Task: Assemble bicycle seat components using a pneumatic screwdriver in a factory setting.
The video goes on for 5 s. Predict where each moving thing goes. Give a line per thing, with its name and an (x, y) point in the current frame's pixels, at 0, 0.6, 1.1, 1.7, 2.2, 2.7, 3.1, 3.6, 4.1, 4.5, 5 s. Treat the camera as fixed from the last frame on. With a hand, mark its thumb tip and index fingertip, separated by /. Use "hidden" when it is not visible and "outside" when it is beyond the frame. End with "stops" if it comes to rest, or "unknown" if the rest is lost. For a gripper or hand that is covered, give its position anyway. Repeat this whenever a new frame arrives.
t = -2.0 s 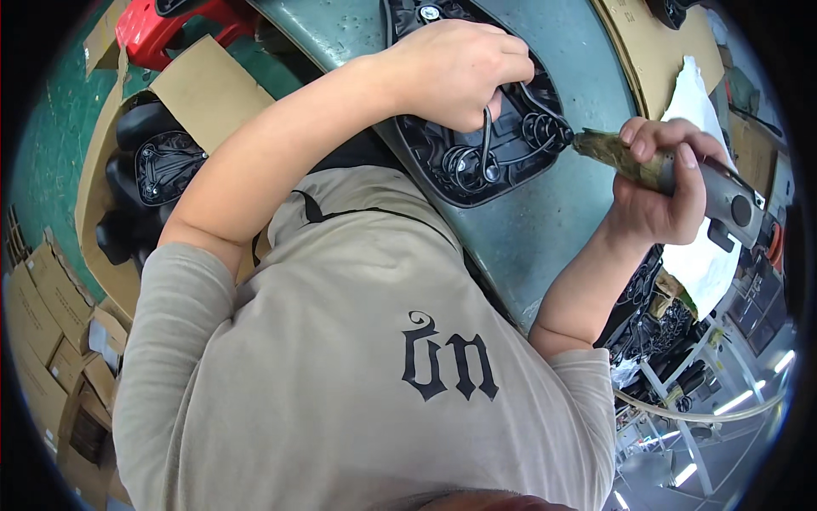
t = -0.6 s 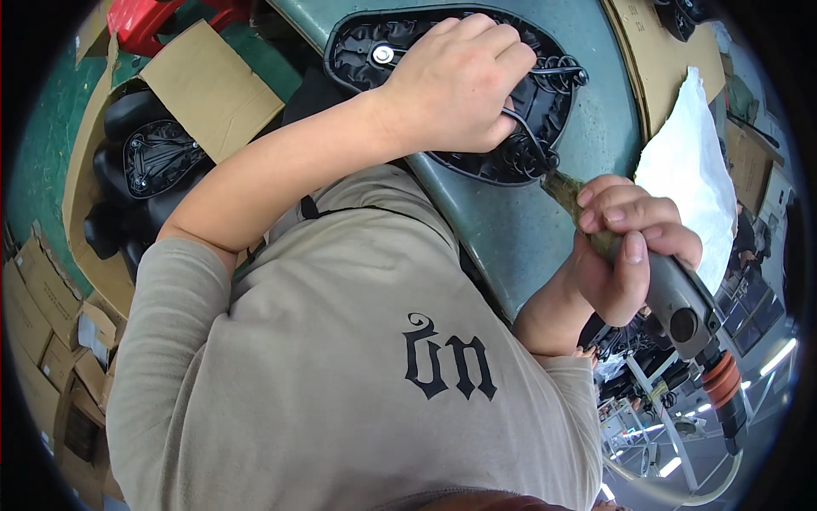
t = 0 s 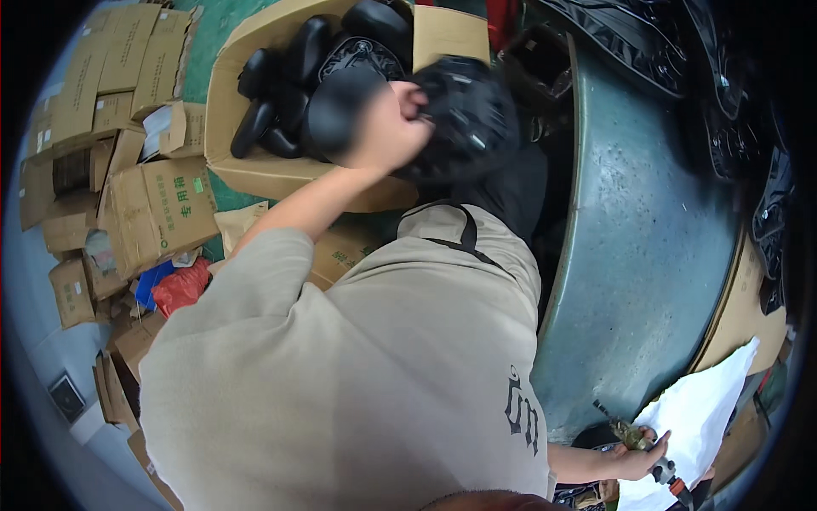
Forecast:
grey pneumatic screwdriver with taped nose: (648, 457) (617, 446) (596, 424) (688, 412) (697, 381) (702, 373) (692, 418) (646, 478) (656, 449) (634, 499) (681, 429)
black bicycle seat with springs: hidden hidden (637, 363) (630, 337) (631, 332) (626, 332) (626, 335) (638, 285) (634, 279) (621, 278) (609, 277)
left hand: (423, 121)/(416, 98) (444, 112)/(455, 99) (601, 306)/(646, 302) (590, 312)/(645, 293) (588, 311)/(643, 291) (588, 310)/(644, 292) (588, 300)/(645, 284) (630, 296)/(680, 283) (640, 284)/(673, 267) (631, 257)/(656, 264) (627, 250)/(641, 255)
right hand: (666, 438)/(664, 432) (630, 434)/(626, 431) (578, 418)/(593, 410) (692, 375)/(717, 387) (696, 351)/(714, 360) (692, 345)/(719, 338) (693, 414)/(734, 383) (646, 463)/(681, 460) (656, 419)/(671, 426) outside/(671, 505) (687, 420)/(715, 407)

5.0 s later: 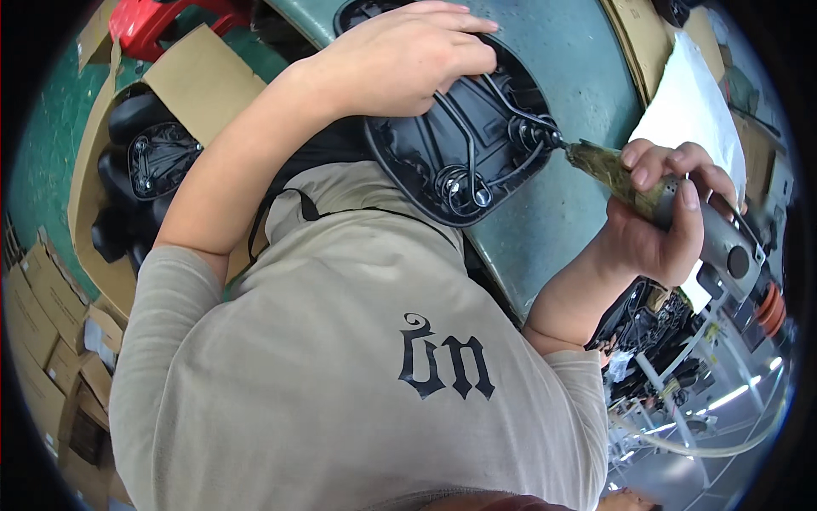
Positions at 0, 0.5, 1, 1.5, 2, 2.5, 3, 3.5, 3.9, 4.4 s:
grey pneumatic screwdriver with taped nose: (689, 217) (694, 202) (671, 199) (650, 138) (651, 139) (660, 143) (671, 175) (712, 196) (710, 158) (709, 142)
black bicycle seat with springs: (453, 118) (448, 112) (159, 149) hidden hidden hidden hidden hidden hidden hidden
black bicycle seat with springs: hidden hidden hidden hidden hidden (256, 439) (379, 54) (502, 156) stops
left hand: (447, 76)/(467, 65) (438, 76)/(467, 66) (152, 179)/(144, 180) (183, 408)/(188, 419) (251, 459)/(251, 466) (213, 430)/(208, 435) (360, 33)/(298, 52) (529, 136)/(509, 148) stops
right hand: (688, 201)/(714, 164) (703, 194)/(718, 148) (701, 197)/(707, 174) (655, 117)/(656, 92) (650, 119)/(658, 99) (641, 116)/(658, 102) (651, 144)/(675, 133) (699, 164)/(718, 144) (692, 126)/(706, 100) (692, 122)/(690, 97)

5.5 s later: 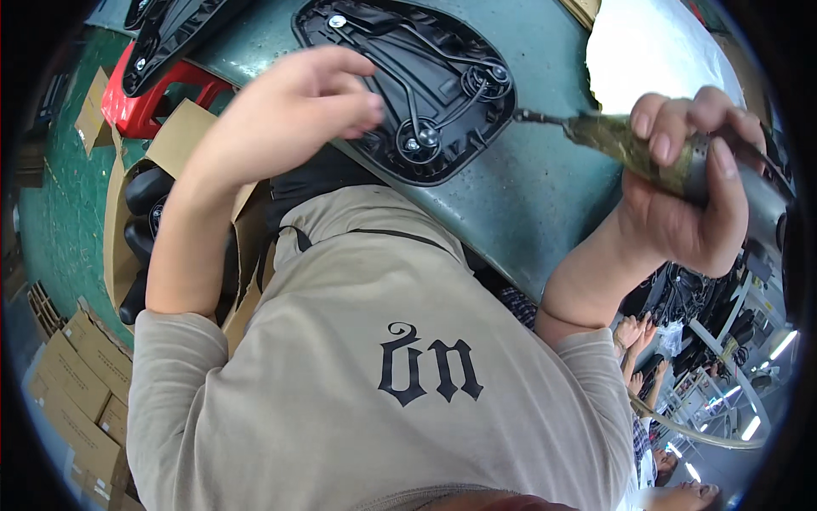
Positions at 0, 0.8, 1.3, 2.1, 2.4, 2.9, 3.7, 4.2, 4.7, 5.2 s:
grey pneumatic screwdriver with taped nose: (702, 172) (652, 53) (666, 188) (671, 237) (691, 194) (665, 161) (658, 188) (590, 154) (706, 243) (667, 136)
black bicycle seat with springs: (415, 87) (407, 90) (385, 84) (389, 83) (241, 145) (139, 290) stops
black bicycle seat with springs: hidden hidden hidden hidden hidden hidden (649, 172) (572, 114) (566, 132) (566, 132)
left hand: (364, 97)/(373, 70) (411, 70)/(436, 44) (398, 79)/(408, 31) (417, 73)/(403, 49) (198, 162)/(184, 151) (125, 241)/(115, 225) (643, 374)/(689, 321) (570, 324)/(635, 235) (310, 291)/(361, 180) (427, 121)/(451, 61)
right hand: (727, 180)/(741, 112) (650, 40)/outside (677, 202)/(692, 88) (674, 228)/(719, 148) (702, 181)/(698, 147) (665, 137)/(654, 131) (610, 182)/(616, 186) (577, 172)/(582, 165) (677, 192)/(712, 180) (622, 97)/(646, 74)

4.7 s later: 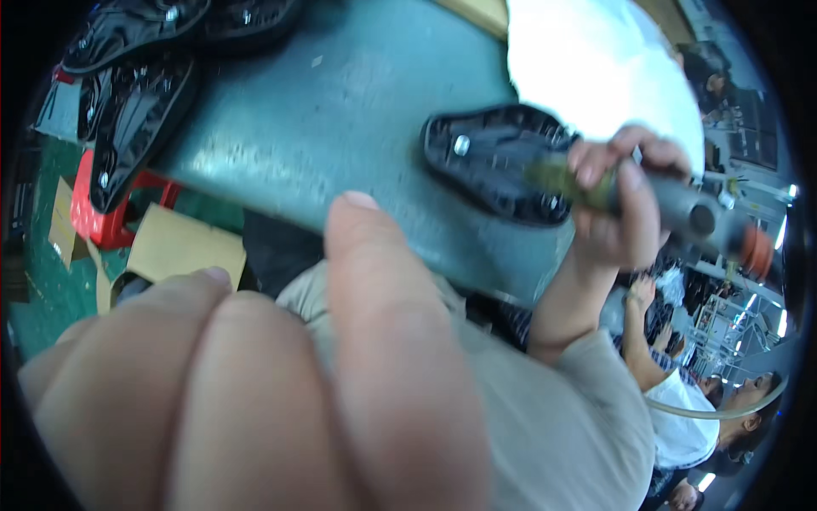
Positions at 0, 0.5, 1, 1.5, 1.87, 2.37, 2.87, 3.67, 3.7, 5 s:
grey pneumatic screwdriver with taped nose: (657, 204) (596, 123) (575, 91) (664, 261) (621, 246) (574, 225) (640, 217) (550, 103) (547, 123) (602, 167)
black bicycle seat with springs: (504, 162) (504, 162) (503, 174) (390, 157) (378, 163) (369, 160) (332, 189) (310, 194) (306, 199) hidden
left hand: (332, 362)/(349, 265) (381, 179)/(389, 117) (449, 187)/(467, 105) (320, 201)/(316, 138) (399, 161)/(390, 102) (385, 141)/(374, 120) (324, 141)/(347, 119) (323, 156)/(341, 134) (322, 163)/(340, 141) (237, 249)/(222, 241)
right hand: (618, 171)/(647, 147) (547, 104)/(563, 74) (522, 83)/(525, 53) (673, 258)/(709, 198) (593, 223)/(643, 175) (522, 205)/(559, 174) (645, 207)/(670, 133) (540, 85)/(523, 36) (552, 106)/(537, 49) (608, 141)/(605, 130)

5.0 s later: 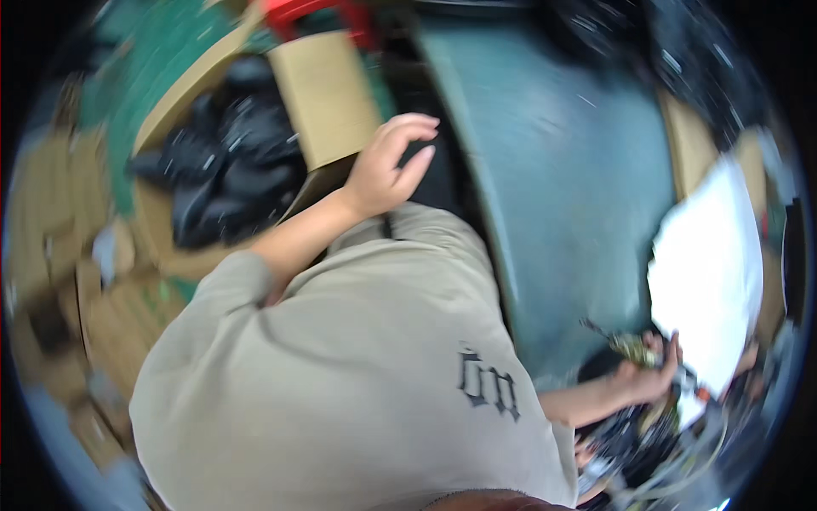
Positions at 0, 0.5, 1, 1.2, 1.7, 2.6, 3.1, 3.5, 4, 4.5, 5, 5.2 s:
grey pneumatic screwdriver with taped nose: (654, 359) (645, 400) (623, 396) (633, 383) (631, 366) (662, 354) (665, 317) (661, 313) (672, 452) (648, 388) (649, 379) (662, 455)
black bicycle seat with springs: (610, 377) (610, 377) (617, 368) (619, 372) (610, 379) (593, 275) (597, 275) (603, 278) (614, 238) (646, 244) stops
right hand: (672, 348)/(676, 340) (655, 379)/(664, 373) (623, 373)/(636, 376) (639, 365)/(649, 366) (638, 353)/(637, 356) (644, 309)/(678, 315) (641, 269)/(662, 274) (637, 268)/(656, 275) (669, 430)/(690, 420) (636, 343)/(668, 347) (638, 342)/(660, 346) (658, 415)/(682, 416)

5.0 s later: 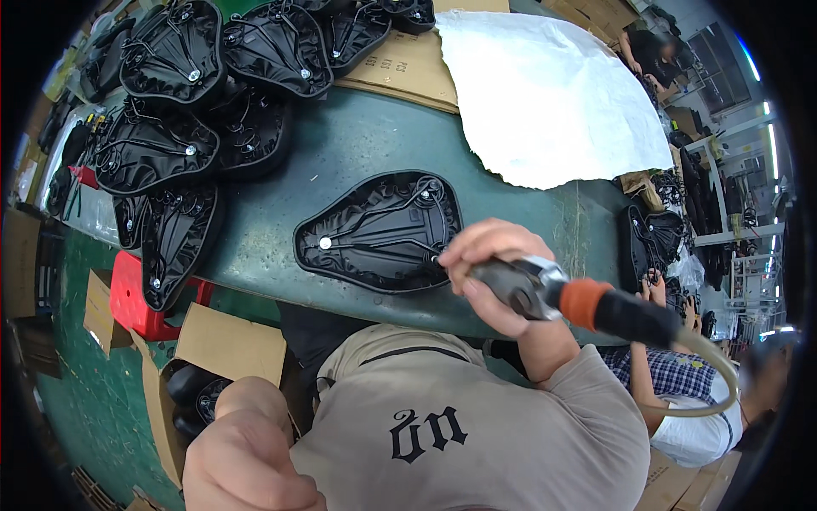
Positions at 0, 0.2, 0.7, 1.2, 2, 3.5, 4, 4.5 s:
grey pneumatic screwdriver with taped nose: (513, 284) (594, 317) (569, 212) (521, 194) (467, 185) (563, 231) (571, 289) (539, 268)
black bicycle seat with springs: (383, 234) (383, 234) (383, 258) (377, 257) (378, 296) hidden hidden hidden
left hand: outside (351, 330)/(348, 318) (360, 263)/(390, 235) (360, 263)/(393, 234) (373, 292)/(401, 263) unknown
right hand: (469, 282)/(480, 264) (538, 308)/(565, 274) (526, 202)/(536, 168) (471, 197)/(483, 165) (435, 201)/(436, 169) (522, 228)/(539, 206) (511, 293)/(524, 273) (498, 268)/(513, 245)

